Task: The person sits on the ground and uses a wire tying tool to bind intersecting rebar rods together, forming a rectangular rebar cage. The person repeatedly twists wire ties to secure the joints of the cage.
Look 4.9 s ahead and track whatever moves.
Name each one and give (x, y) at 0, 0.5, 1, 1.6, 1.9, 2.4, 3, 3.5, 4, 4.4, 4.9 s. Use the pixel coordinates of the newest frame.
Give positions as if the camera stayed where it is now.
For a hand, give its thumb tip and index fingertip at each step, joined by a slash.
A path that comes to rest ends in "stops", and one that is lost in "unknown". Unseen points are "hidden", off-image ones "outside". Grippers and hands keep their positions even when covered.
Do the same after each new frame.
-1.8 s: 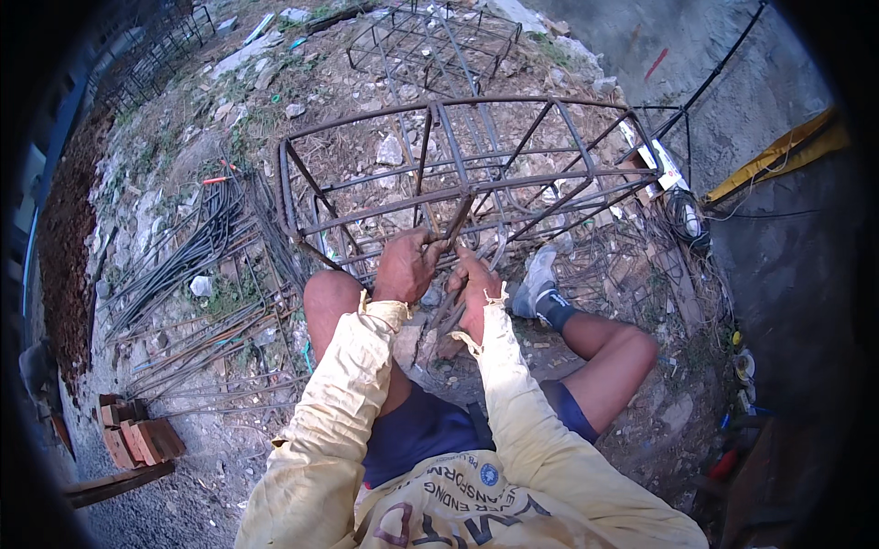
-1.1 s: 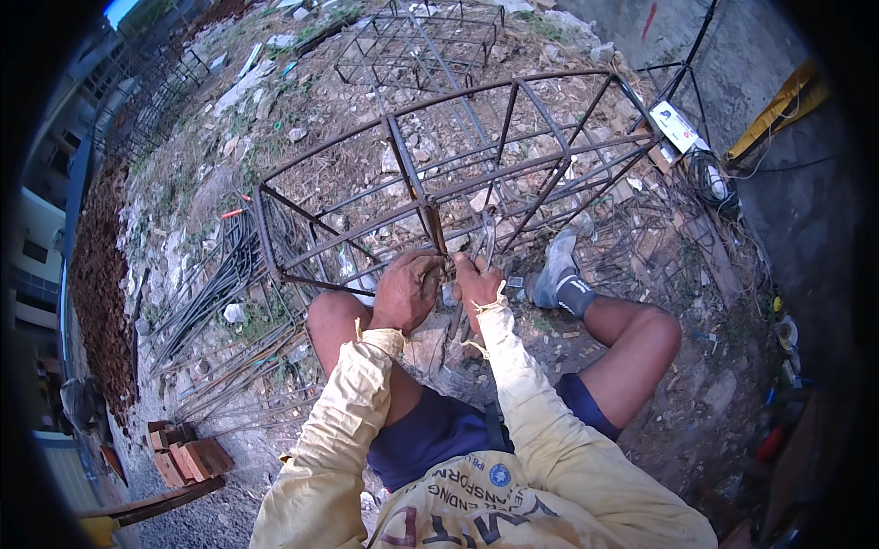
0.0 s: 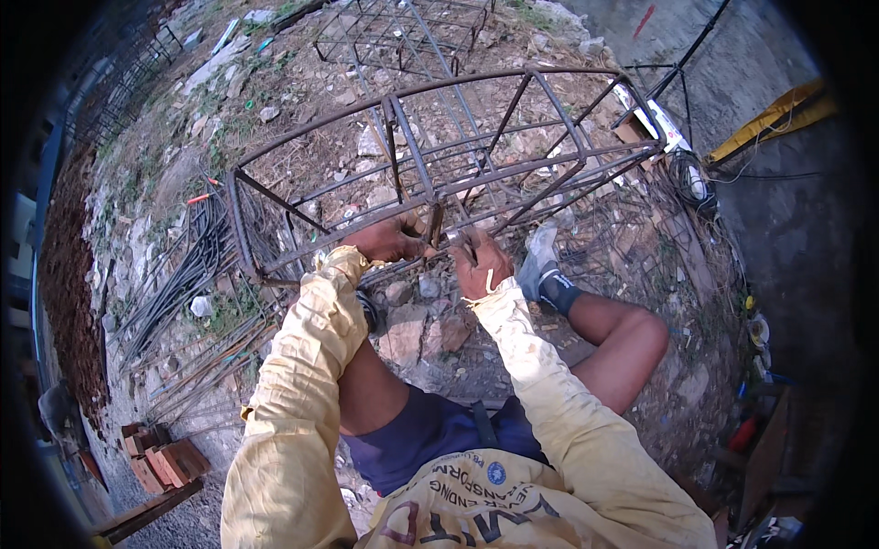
rebar cage with long rods: (439, 176) (439, 176) (439, 176) (439, 176) (439, 176) (439, 176) (458, 160) (455, 164) (456, 170) (449, 168) (457, 170)
metal wire-tying pincers: (464, 244) (505, 271) (544, 295) (503, 256) (494, 262) (475, 273) (431, 267) (442, 292) (451, 304) (444, 313) (450, 312)
left hand: (432, 252)/(422, 245) (427, 253)/(419, 248) (427, 250)/(419, 248) (432, 248)/(425, 247) (431, 249)/(423, 247) (435, 244)/(427, 236) (421, 225)/(412, 233) (420, 230)/(411, 240) stops
right hand: (461, 246)/(465, 237) (512, 244)/(501, 243) (533, 294)/(534, 286) (514, 290)/(489, 267) (516, 283)/(496, 255) (479, 288)/(496, 283) (435, 282)/(444, 275) (443, 323)/(443, 301) (441, 304)/(443, 315) (426, 318)/(431, 329) (465, 310)/(438, 331)

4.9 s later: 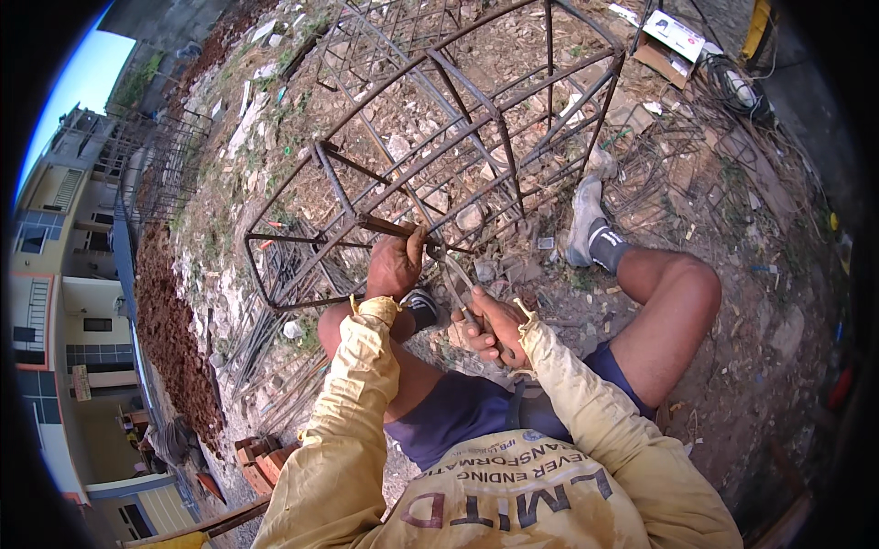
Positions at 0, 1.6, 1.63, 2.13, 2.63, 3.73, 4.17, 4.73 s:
rebar cage with long rods: (433, 165) (417, 177) (417, 177) (417, 177) (417, 177) (430, 183) (487, 220) (503, 254)
metal wire-tying pincers: (467, 299) (475, 297) (476, 297) (485, 302) (574, 276) outside (640, 31) (698, 113)
left hand: (421, 234)/(420, 238) (439, 278)/(439, 277) (440, 278)/(440, 278) (446, 275)/(452, 291) (510, 285)/(527, 304) (305, 248)/(326, 237) (364, 248)/(390, 261) (404, 275)/(405, 287)
right hand: (477, 295)/(462, 318) (485, 310)/(476, 320) (485, 308)/(475, 318) (498, 303)/(488, 304) (548, 304)/(562, 290) outside/(571, 1) (645, 47)/(666, 49) (692, 118)/(698, 133)

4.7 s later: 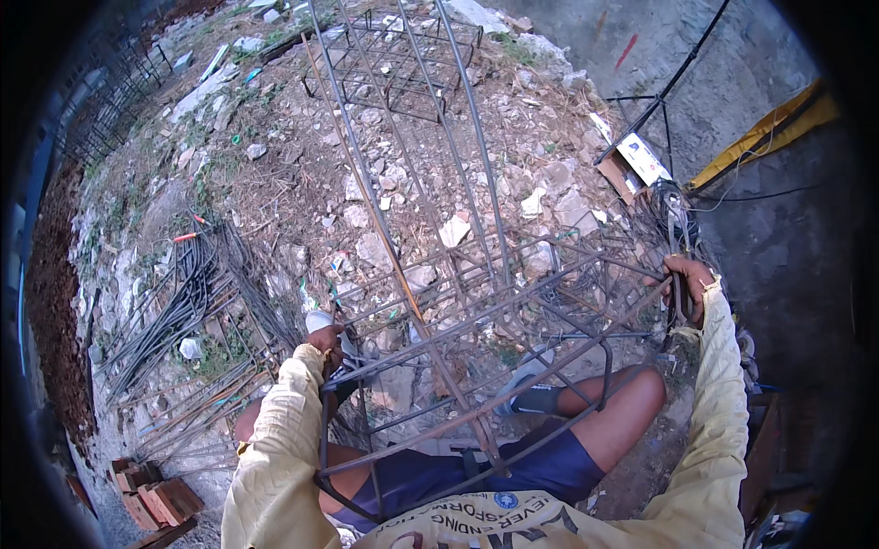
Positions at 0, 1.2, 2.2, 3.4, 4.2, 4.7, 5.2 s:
rebar cage with long rods: (474, 329) (474, 259) (446, 292) (469, 285) (476, 301) (483, 291) (471, 290)
metal wire-tying pincers: (680, 261) (645, 221) (591, 283) (742, 194) (747, 149) (712, 146) (730, 180)
left hand: (348, 321)/(346, 334) (355, 243)/(345, 263) (392, 216)/(378, 219) (401, 35)/(414, 68) (487, 125)/(478, 180) (557, 223)/(517, 251) (519, 325)/(492, 314)
right hand: (674, 263)/(674, 274) (636, 228)/(633, 227) (583, 285)/(585, 293) (720, 184)/(701, 180) (725, 138)/(694, 137) (712, 122)/(683, 116) (645, 63)/(633, 64)

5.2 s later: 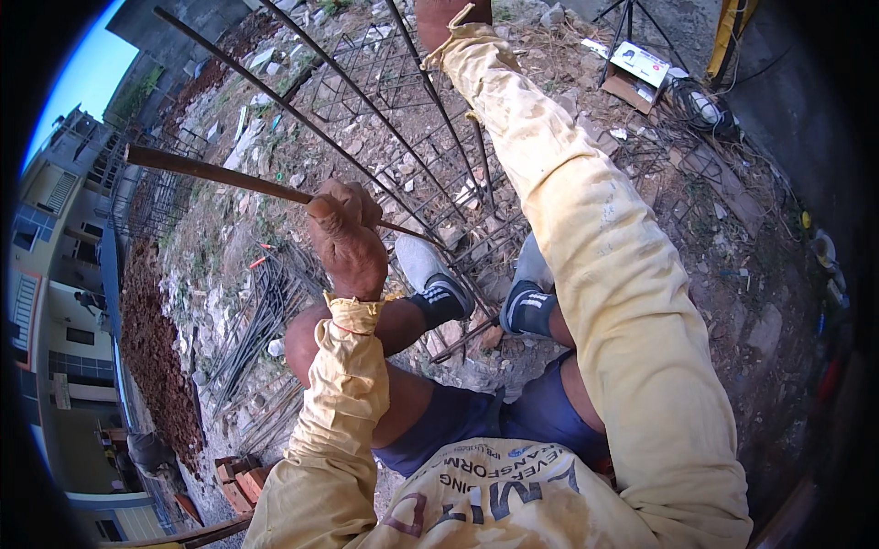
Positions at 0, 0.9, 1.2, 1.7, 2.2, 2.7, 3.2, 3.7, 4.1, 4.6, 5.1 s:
rebar cage with long rods: (464, 226) (488, 225) (480, 227) (470, 224) (479, 217) stops
metal wire-tying pincers: outside (670, 40) (752, 103) (565, 241) (526, 255) (493, 258) (482, 254) (502, 255) (479, 243) stops
left hand: (307, 207)/(355, 216) (299, 119)/(330, 146) (309, 89)/(321, 112) (314, 104)/(313, 115) (328, 158)/(340, 154) (440, 258)/(442, 256) (446, 279)/(451, 268) (448, 260)/(447, 262) (448, 281)/(449, 278) (447, 288)/(448, 285) (452, 275)/(450, 278)
right hand: outside (636, 5)/(611, 14) (714, 56)/(697, 60) (537, 241)/(532, 251) (507, 271)/(511, 271) (480, 268)/(487, 269) (465, 261)/(477, 268) (477, 264)/(481, 265) (469, 257)/(473, 257) stops

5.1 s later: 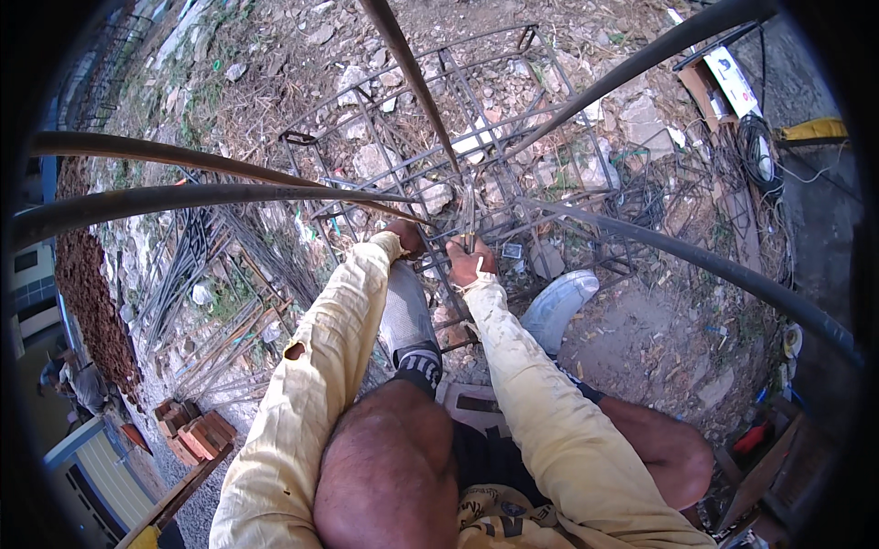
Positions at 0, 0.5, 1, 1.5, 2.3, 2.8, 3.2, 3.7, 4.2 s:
metal wire-tying pincers: (468, 222) (467, 222) (471, 219) (477, 220) (482, 235) (469, 221) (466, 224) (462, 225) (448, 236)
left hand: (416, 246)/(412, 245) (412, 244)/(421, 240) (410, 253)/(423, 248) (432, 248)/(416, 246) (437, 250)/(433, 242) (431, 266)/(434, 256) (430, 265)/(431, 252) (432, 278)/(433, 268) (430, 232)/(429, 235)
right hand: (451, 244)/(455, 243) (451, 245)/(456, 243) (455, 244)/(460, 242) (459, 248)/(460, 248) (462, 251)/(464, 252) (456, 242)/(461, 244) (449, 246)/(451, 246) (447, 247)/(452, 246) (433, 256)/(440, 255)

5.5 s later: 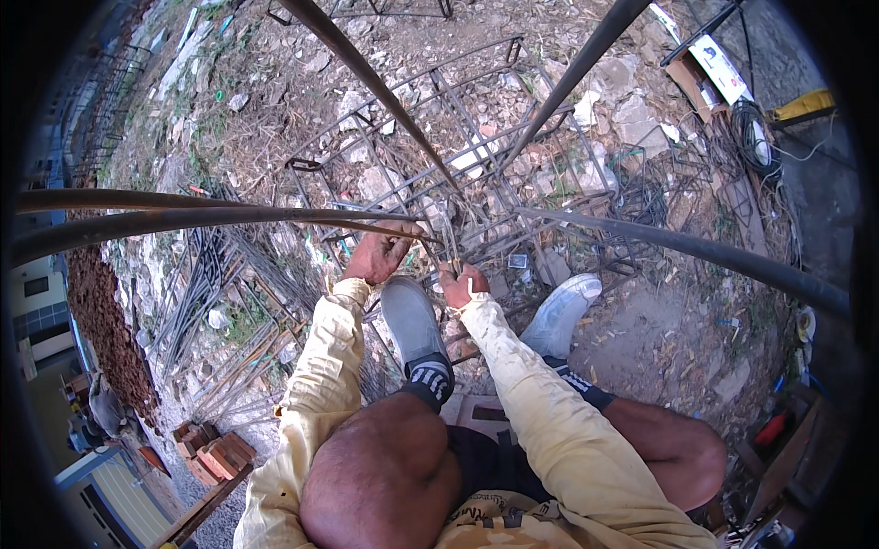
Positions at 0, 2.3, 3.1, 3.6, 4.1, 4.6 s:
metal wire-tying pincers: (452, 251) (455, 239) (443, 242) (456, 233) (452, 248) (450, 249)
left hand: (410, 239)/(416, 231) (412, 237)/(420, 238) (411, 237)/(415, 238) (413, 241)/(411, 246) (416, 251)/(411, 251) (434, 259)/(427, 257)
right hand: (443, 269)/(453, 269) (454, 255)/(463, 253) (437, 260)/(445, 254) (451, 246)/(458, 245) (439, 267)/(450, 265) (437, 275)/(435, 276)

